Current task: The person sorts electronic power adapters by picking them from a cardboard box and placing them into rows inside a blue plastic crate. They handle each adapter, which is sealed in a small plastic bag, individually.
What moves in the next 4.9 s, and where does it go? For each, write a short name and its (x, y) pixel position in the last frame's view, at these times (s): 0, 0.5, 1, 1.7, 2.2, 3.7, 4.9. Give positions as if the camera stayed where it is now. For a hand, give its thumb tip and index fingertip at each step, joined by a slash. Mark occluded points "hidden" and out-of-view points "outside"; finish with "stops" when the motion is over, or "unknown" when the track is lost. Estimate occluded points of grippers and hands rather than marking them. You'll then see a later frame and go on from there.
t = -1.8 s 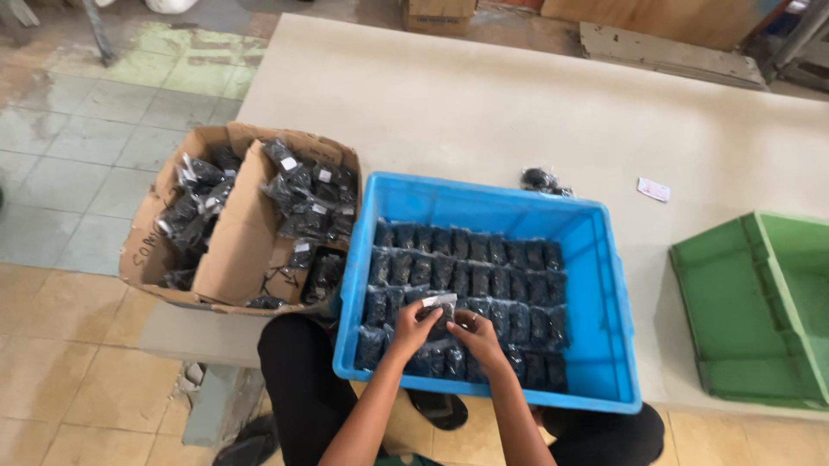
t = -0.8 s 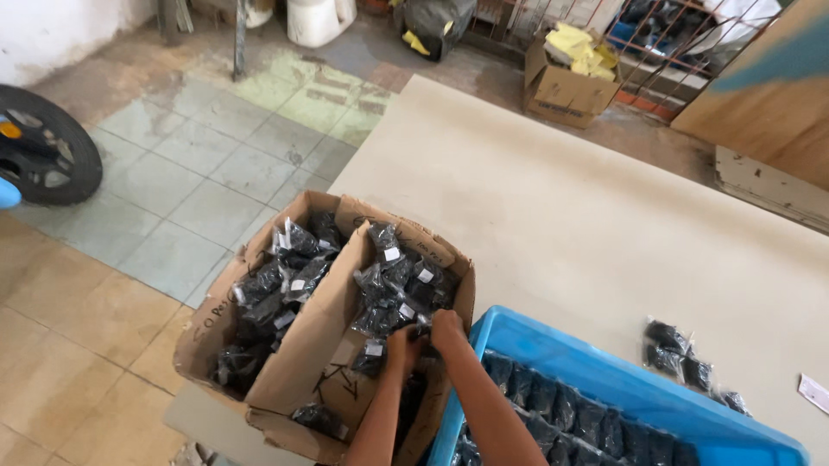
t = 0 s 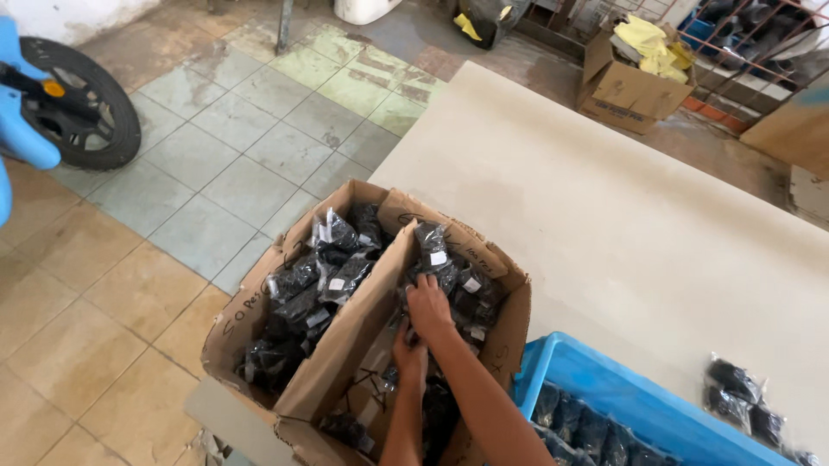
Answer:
black adapter in clear bag with white label: (411, 326) (485, 353) outside outside outside outside outside
left hand: (426, 332)/(408, 317) (460, 348)/(447, 323) outside outside outside outside outside
right hand: (416, 299)/(414, 295) (508, 366)/(513, 353) outside outside outside outside outside

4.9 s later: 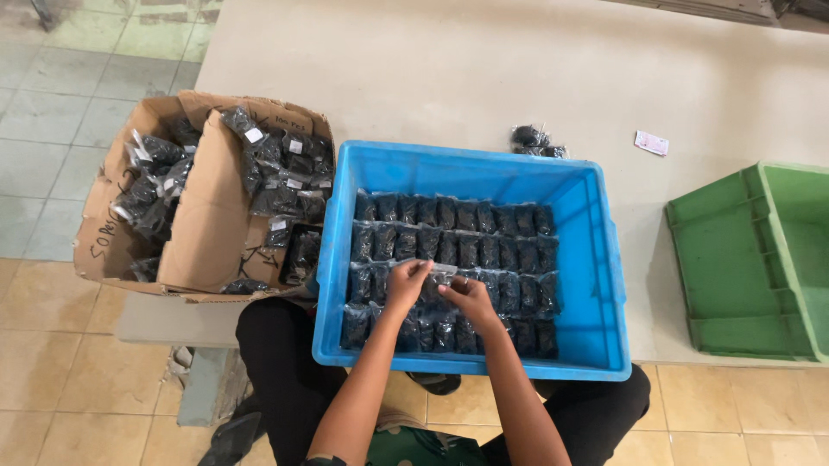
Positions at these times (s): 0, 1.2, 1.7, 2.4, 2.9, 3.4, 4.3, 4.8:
left hand: (435, 261)/(434, 263) (449, 307)/(439, 294) (451, 300)/(440, 290) (436, 276)/(426, 272) (447, 270)/(419, 256) (420, 259)/(420, 260) (443, 269)/(437, 270) (434, 330)/(430, 308)
right hand: (437, 288)/(441, 284) (436, 293)/(443, 289) (443, 279)/(444, 281) (450, 279)/(463, 269) (436, 290)/(443, 272) (433, 295)/(437, 276) (433, 290)/(441, 270) (445, 304)/(449, 301)

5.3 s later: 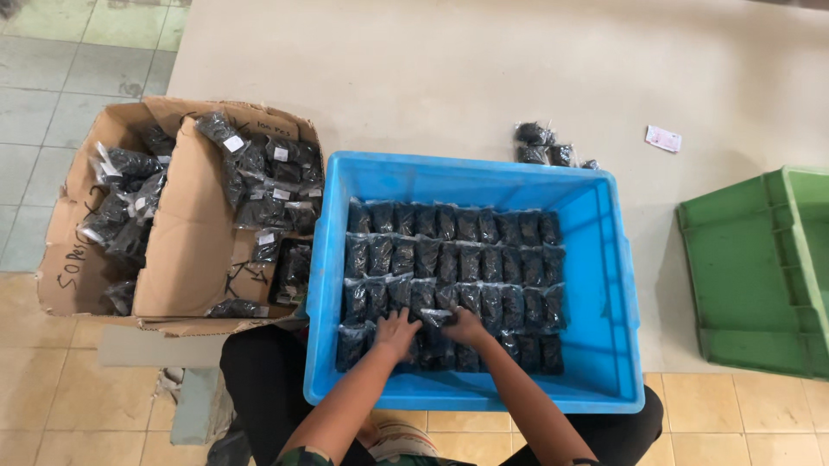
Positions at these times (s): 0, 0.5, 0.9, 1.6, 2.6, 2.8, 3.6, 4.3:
black adapter in clear bag with white label: (435, 330) (432, 347) (429, 347) (429, 344) stops
black adapter in clear bag with white label: (223, 133) (223, 133) (223, 133) (223, 133) (223, 133) (223, 133) (226, 134) (278, 188)
left hand: (410, 358)/(419, 325) (411, 334)/(416, 334) (404, 340)/(422, 318) (409, 338)/(421, 330) (370, 258)/(374, 234) (312, 222)/(310, 198) (240, 178)/(211, 158) (292, 209)/(279, 185)
right hand: (437, 332)/(447, 316) (433, 352)/(442, 330) (434, 347)/(435, 327) (434, 338)/(439, 324) (380, 241)/(380, 229) (320, 213)/(318, 201) (226, 155)/(249, 130) (303, 186)/(297, 180)

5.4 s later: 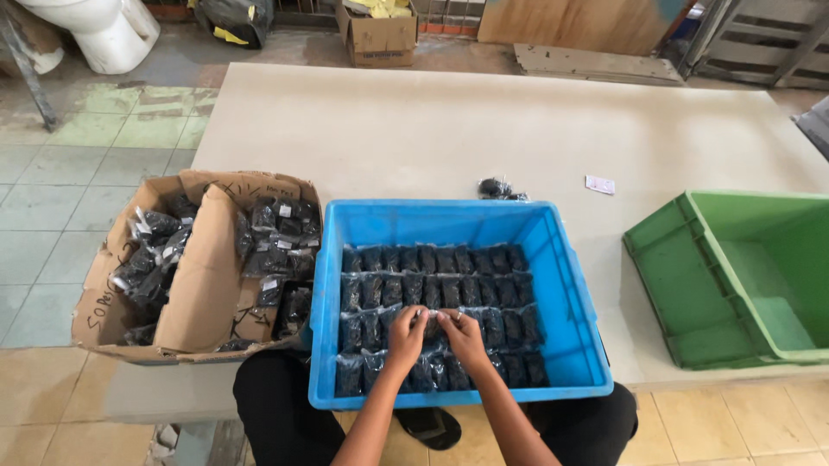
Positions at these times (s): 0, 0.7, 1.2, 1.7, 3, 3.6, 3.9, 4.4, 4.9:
black adapter in clear bag with white label: (433, 328) (422, 331) (414, 315) (412, 312) (425, 317) (413, 318) (419, 315) stops
left hand: (426, 309)/(429, 312) (412, 311)/(415, 310) (432, 325)/(422, 326) (428, 315)/(420, 326) (425, 314)/(405, 307) (417, 310)/(405, 302) (430, 313)/(422, 305) (427, 328)/(420, 313) (433, 320)/(425, 317)
right hand: (439, 312)/(434, 310) (433, 314)/(427, 315) (425, 339)/(427, 324) (426, 338)/(427, 328) (425, 339)/(437, 316) (418, 339)/(425, 313) (423, 340)/(427, 330) (417, 345)/(419, 326) (424, 336)/(427, 324)

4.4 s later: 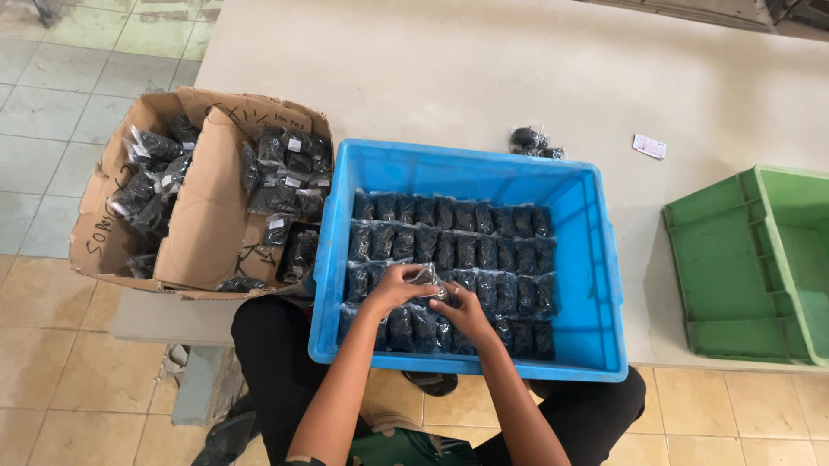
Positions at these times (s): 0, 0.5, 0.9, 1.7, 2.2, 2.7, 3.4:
black adapter in clear bag with white label: (429, 282) (435, 281) (442, 283) (416, 277) (425, 272) (428, 284) (447, 304)
left hand: (440, 292)/(433, 274) (446, 283)/(438, 278) (446, 266)/(434, 265) (406, 248)/(410, 251) (404, 247)/(407, 248) (429, 256)/(430, 261) (448, 285)/(441, 284)
right hand: (426, 304)/(430, 284) (434, 296)/(439, 284) (436, 298)/(446, 271) (433, 303)/(430, 288) (431, 297)/(430, 301) (436, 294)/(448, 269) (443, 303)/(451, 290)

